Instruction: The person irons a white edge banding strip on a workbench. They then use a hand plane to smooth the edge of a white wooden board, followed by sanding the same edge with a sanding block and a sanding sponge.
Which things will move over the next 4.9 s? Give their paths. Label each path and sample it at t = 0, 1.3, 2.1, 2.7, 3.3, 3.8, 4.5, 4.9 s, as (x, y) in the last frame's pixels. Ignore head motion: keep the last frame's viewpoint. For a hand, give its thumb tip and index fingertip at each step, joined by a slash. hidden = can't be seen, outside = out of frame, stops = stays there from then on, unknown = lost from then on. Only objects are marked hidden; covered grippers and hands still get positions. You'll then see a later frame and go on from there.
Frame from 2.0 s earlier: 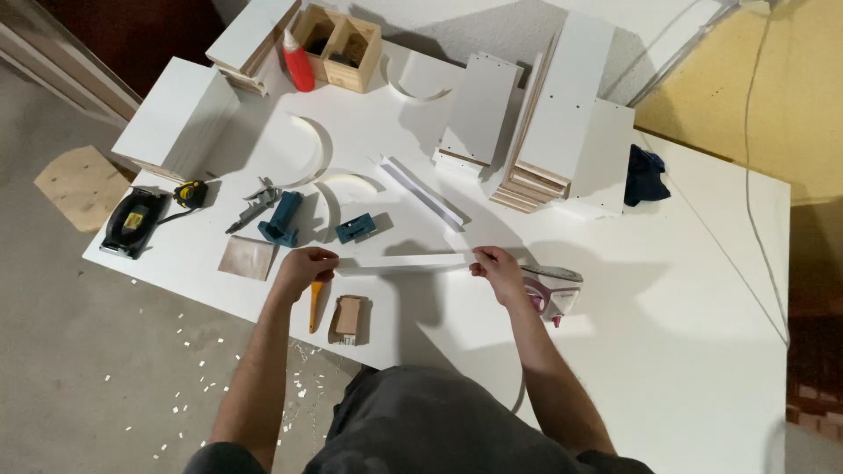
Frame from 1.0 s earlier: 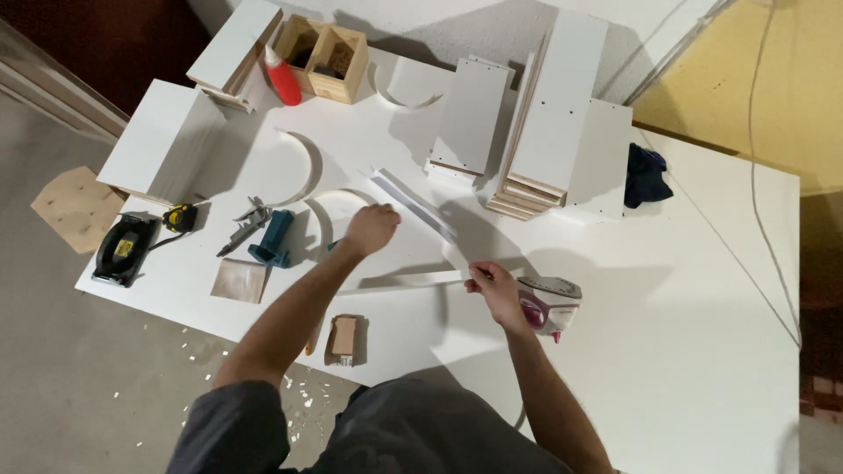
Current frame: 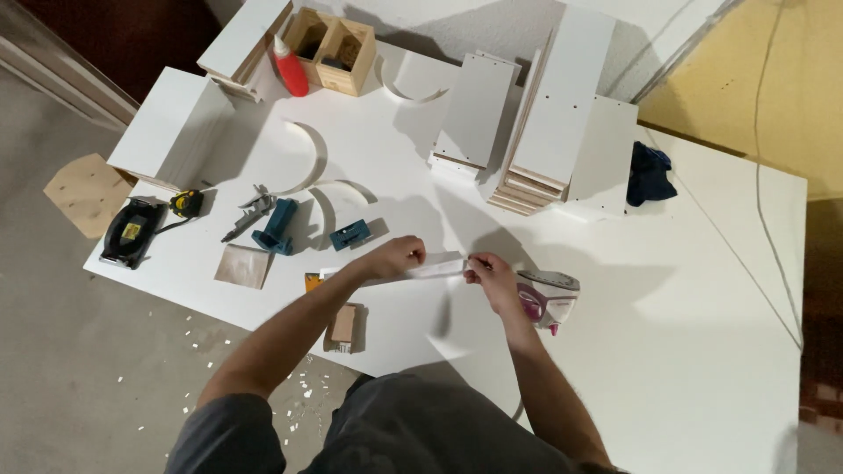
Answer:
white and purple clothes iron: (547, 299) (547, 299) (547, 299) (547, 299) (547, 299) (547, 299) (516, 270) (499, 280)
left hand: (420, 264)/(420, 264) (436, 271)/(443, 269) (363, 278)/(377, 271) (364, 276)/(379, 268) (437, 275)/(440, 270) stops
right hand: (472, 260)/(471, 257) (486, 258)/(484, 255) (466, 269)/(463, 266) (466, 268)/(463, 264) (464, 270)/(460, 266) (519, 347)/(538, 345) (514, 275)/(540, 270) (484, 267)/(513, 263)

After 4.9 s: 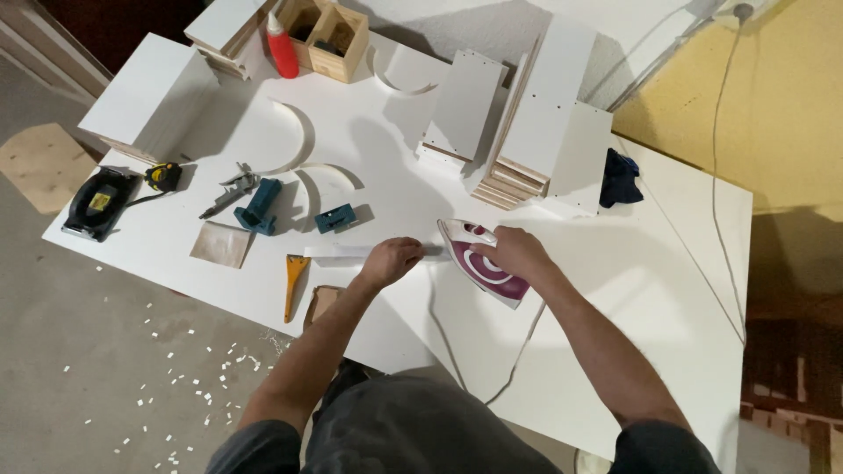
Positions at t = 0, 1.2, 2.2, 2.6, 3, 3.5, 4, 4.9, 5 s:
white and purple clothes iron: (483, 262) (429, 253) (390, 253) (446, 251) (475, 253) (423, 251) (395, 251) (343, 253) (338, 253)
folded white paper strip: (378, 253) (371, 253) (353, 251) (376, 251) (386, 253) (369, 253) (356, 254) (321, 253) (318, 253)
left hand: (420, 257)/(422, 255) (307, 254)/(281, 253) (341, 249)/(296, 250) (344, 247)/(294, 250) (344, 247)/(294, 249) (336, 250)/(294, 255) (342, 260)/(335, 264) (305, 263)/(305, 260) (305, 265)/(307, 259)
right hand: (471, 248)/(497, 247) (416, 248)/(444, 238) (375, 244)/(402, 234) (435, 243)/(460, 235) (463, 243)/(490, 238) (411, 242)/(436, 235) (381, 238)/(407, 232) (328, 243)/(357, 235) (321, 242)/(349, 234)

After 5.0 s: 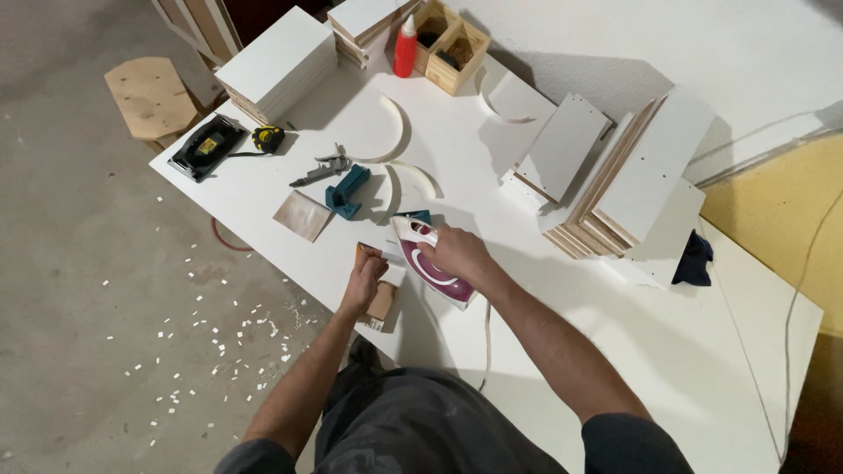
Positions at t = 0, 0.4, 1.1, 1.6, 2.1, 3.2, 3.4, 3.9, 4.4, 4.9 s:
white and purple clothes iron: (432, 261) (412, 254) (423, 256) (414, 254) (396, 251) (469, 272) (492, 278) (542, 293) (580, 309) (597, 338)
folded white paper strip: (394, 250) hidden hidden hidden hidden (416, 260) (432, 265) (451, 268) (469, 275) (493, 231)
left hand: (380, 258)/(381, 253) (380, 265)/(381, 254) (393, 259)/(391, 249) (393, 257)/(391, 250) (389, 258)/(388, 255) (404, 261)/(399, 267) (420, 264)/(415, 274) (428, 260)/(421, 272) (427, 262)/(418, 279) (481, 199)/(474, 199)
right hand: (418, 245)/(441, 244) (400, 239)/(423, 238) (409, 243)/(433, 242) (400, 243)/(424, 240) (381, 237)/(404, 234) (458, 260)/(478, 258) (482, 267)/(502, 266) (533, 283)/(551, 281) (577, 296)/(591, 299) (589, 353)/(603, 352)

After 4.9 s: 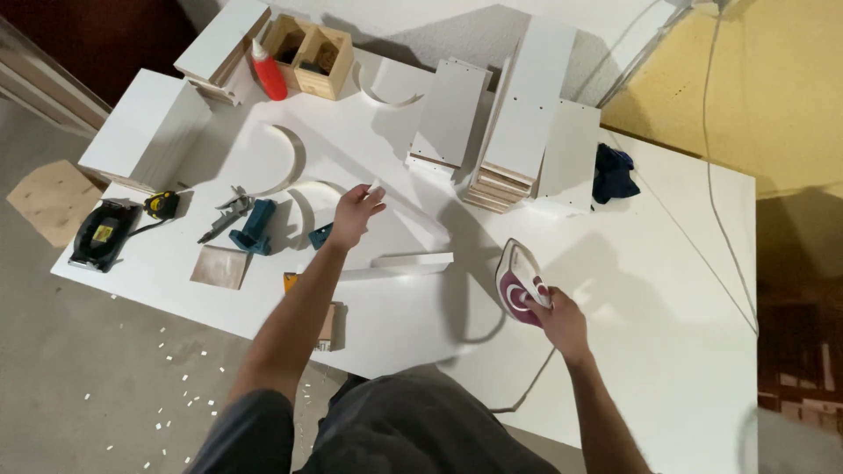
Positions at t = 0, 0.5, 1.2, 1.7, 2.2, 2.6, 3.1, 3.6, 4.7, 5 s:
folded white paper strip: (410, 215) (434, 218) stops
small wooden block: (328, 324) (328, 324) (321, 321) (375, 308) (454, 258) (421, 256) (331, 264) (301, 271) (450, 260) (457, 252)
left hand: (380, 190)/(377, 192) (358, 213)/(351, 207) (332, 330)/(312, 313) (383, 333)/(359, 295) (321, 286)/(298, 261) (328, 279)/(319, 267) (329, 280)/(321, 268) (322, 283)/(320, 278) (327, 281)/(320, 268) (324, 281)/(318, 267)
right hand: (523, 299)/(541, 293) (517, 297)/(531, 304) (447, 314)/(450, 314) (365, 316)/(372, 293) (447, 272)/(451, 245) (417, 271)/(416, 246) (326, 279)/(326, 255) (297, 286)/(293, 257) (449, 274)/(452, 252) (454, 268)/(458, 246)

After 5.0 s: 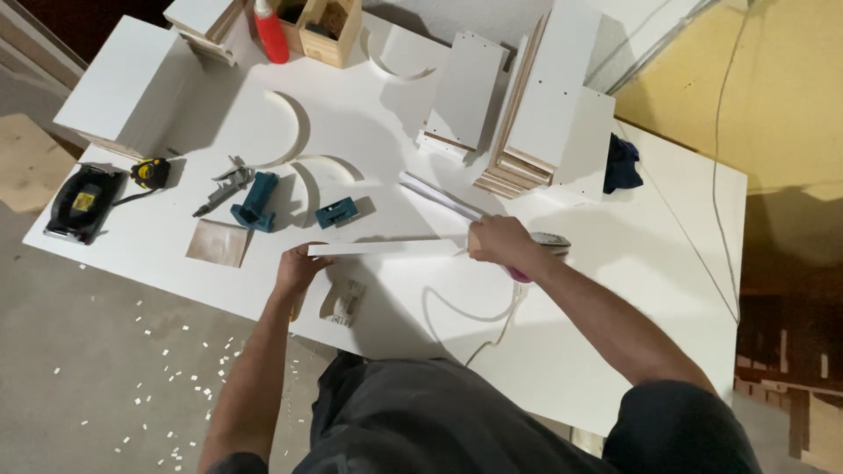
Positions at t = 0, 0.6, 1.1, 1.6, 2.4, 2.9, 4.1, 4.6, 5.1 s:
small wooden block: (476, 238) (370, 241) (284, 246) (389, 245) (462, 281) (394, 299) (358, 308) stops
large teal edge banding cutter: (256, 201) (256, 201) (256, 201) (256, 201) (256, 201) (256, 201) (314, 270) (315, 263) (314, 258)
left hand: (335, 262)/(328, 247) (337, 261)/(330, 247) (332, 264)/(329, 249) (335, 265)/(330, 249) (336, 264)/(329, 248) (275, 238)/(258, 225) (297, 257)/(298, 259) (295, 249)/(297, 252) (296, 244)/(296, 250)
right hand: (473, 254)/(476, 232) (385, 258)/(384, 236) (314, 262)/(316, 233) (405, 257)/(405, 233) (462, 288)/(474, 274) (399, 301)/(412, 286) (335, 284)/(328, 260) (331, 277)/(325, 253) (330, 274)/(327, 252)

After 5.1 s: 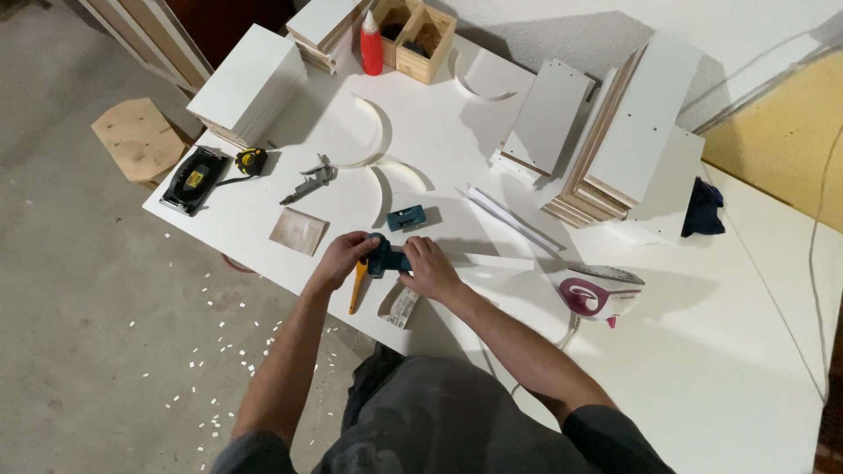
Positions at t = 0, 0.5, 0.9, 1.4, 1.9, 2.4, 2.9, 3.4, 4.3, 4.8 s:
large teal edge banding cutter: (387, 257) (387, 251) (391, 251) (387, 252) (395, 255) (395, 252) (395, 253) (396, 254) (385, 305) (511, 214)
left hand: (379, 241)/(377, 246) (382, 240)/(374, 246) (391, 242)/(381, 246) (384, 244)/(376, 248) (395, 248)/(385, 248) (399, 237)/(388, 246) (399, 232)/(389, 245) (406, 234)/(393, 249) (394, 330)/(373, 279) (523, 236)/(503, 226)
right hand: (402, 274)/(403, 252) (403, 268)/(404, 250) (406, 268)/(411, 250) (407, 269)/(409, 250) (402, 273)/(408, 248) (408, 270)/(410, 249) (408, 270)/(412, 253) (406, 269)/(413, 255) (396, 350)/(398, 319) (508, 287)/(511, 276)

